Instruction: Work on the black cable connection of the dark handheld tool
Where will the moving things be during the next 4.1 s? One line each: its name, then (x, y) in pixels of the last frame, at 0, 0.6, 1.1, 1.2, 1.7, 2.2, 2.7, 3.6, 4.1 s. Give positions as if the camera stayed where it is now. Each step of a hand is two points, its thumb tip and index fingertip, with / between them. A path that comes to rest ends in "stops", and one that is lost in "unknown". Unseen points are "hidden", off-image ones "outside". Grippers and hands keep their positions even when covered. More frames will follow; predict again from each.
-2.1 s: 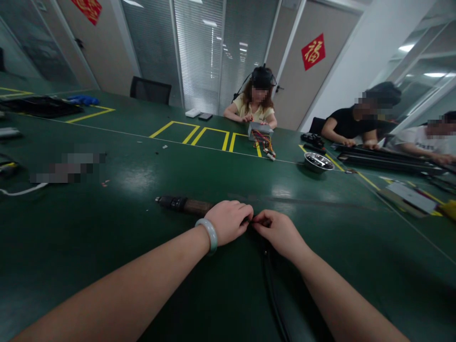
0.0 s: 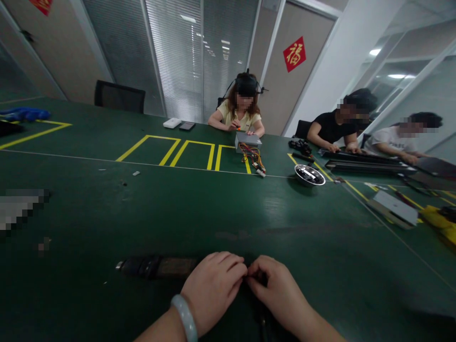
dark electric screwdriver with black cable: (183, 268) (183, 268) (183, 267) (184, 265) (186, 264) (184, 267) (186, 267) (185, 267) (179, 276)

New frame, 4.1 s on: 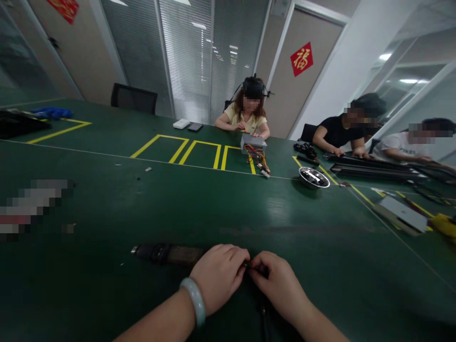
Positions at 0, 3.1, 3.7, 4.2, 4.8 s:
dark electric screwdriver with black cable: (190, 256) outside outside (435, 289) (416, 274)
left hand: (242, 268)/(250, 260) (244, 283)/(250, 280) (251, 284)/(255, 256) unknown
right hand: (257, 270)/(254, 272) (276, 324)/(282, 275) (243, 337)/(252, 285) (395, 278)/(438, 282) (402, 279)/(409, 285)

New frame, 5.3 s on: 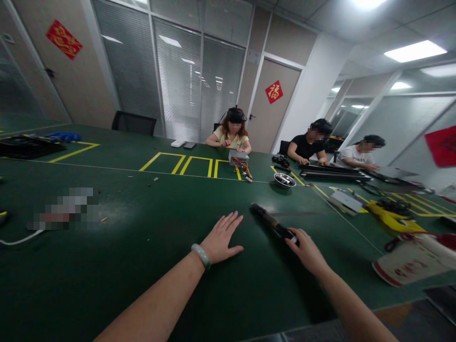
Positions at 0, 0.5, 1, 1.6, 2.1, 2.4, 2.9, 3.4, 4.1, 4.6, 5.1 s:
dark electric screwdriver with black cable: (275, 225) (200, 234) (202, 231) (207, 224) (212, 218) (212, 218) (215, 218) (215, 218) (217, 218) (230, 217) (229, 218)
left hand: (243, 250)/(243, 218) (231, 244)/(242, 217) (235, 240)/(239, 232) (237, 236)/(238, 233) (236, 237)/(238, 235) (237, 237)/(237, 234) (236, 237)/(238, 234) stops
right hand: (289, 239)/(288, 230) (230, 241)/(224, 224) (258, 257)/(259, 254) (242, 241)/(243, 242) (246, 237)/(246, 240) (247, 239)/(248, 239) stops

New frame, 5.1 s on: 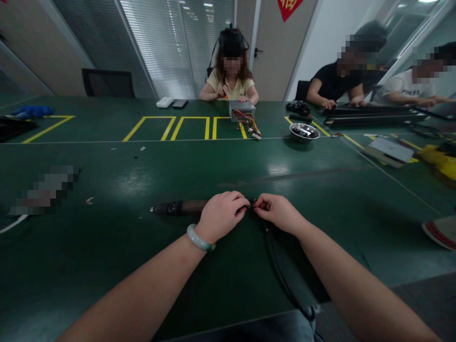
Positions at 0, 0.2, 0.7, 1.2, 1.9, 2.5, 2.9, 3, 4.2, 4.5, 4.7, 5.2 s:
right hand: (256, 211)/(255, 210) (255, 211)/(255, 210) (255, 211)/(255, 212) (255, 211)/(255, 210) (255, 211)/(254, 210) (255, 211)/(254, 209) (254, 211)/(254, 210) (254, 211)/(254, 210) (255, 209)/(254, 207) (253, 208)/(253, 209) (253, 206)/(252, 201) (254, 202)/(255, 203)

